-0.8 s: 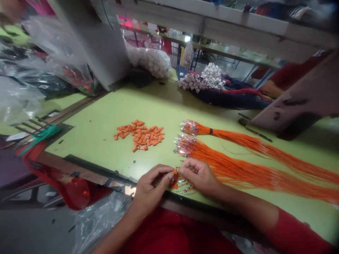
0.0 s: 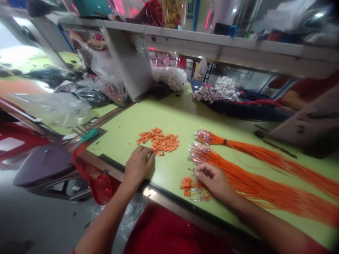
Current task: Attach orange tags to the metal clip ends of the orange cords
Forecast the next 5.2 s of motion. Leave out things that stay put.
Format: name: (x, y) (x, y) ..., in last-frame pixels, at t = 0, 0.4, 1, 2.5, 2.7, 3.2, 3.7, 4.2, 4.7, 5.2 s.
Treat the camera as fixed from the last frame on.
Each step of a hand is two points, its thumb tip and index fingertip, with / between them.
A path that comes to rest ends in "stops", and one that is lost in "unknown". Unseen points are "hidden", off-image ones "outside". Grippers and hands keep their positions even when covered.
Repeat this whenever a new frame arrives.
small orange tag: hidden (177, 172) (186, 179) (187, 180) (187, 180) (187, 180) hidden hidden hidden hidden
small orange tag: hidden hidden hidden hidden hidden hidden (187, 174) (188, 177) stops
orange cord with metal clip: (193, 170) (192, 172) (192, 179) hidden hidden hidden hidden hidden hidden hidden
orange cord with metal clip: hidden hidden hidden (194, 171) (194, 170) (194, 170) (194, 175) (193, 178) (194, 181) hidden
left hand: (153, 154)/(153, 154) (179, 173)/(180, 169) (185, 176)/(186, 179) (159, 152)/(165, 152) (162, 152)/(166, 154) (167, 154)/(171, 155) (184, 175)/(186, 175) (185, 179)/(188, 177) (188, 180)/(193, 181) (188, 180)/(191, 181)
right hand: (194, 173)/(196, 175) (194, 175)/(196, 178) (193, 182)/(196, 185) (196, 172)/(196, 174) (196, 172)/(197, 174) (195, 172)/(197, 174) (197, 178)/(198, 179) (197, 182)/(198, 183) (198, 184)/(197, 184) (195, 174)/(193, 169)

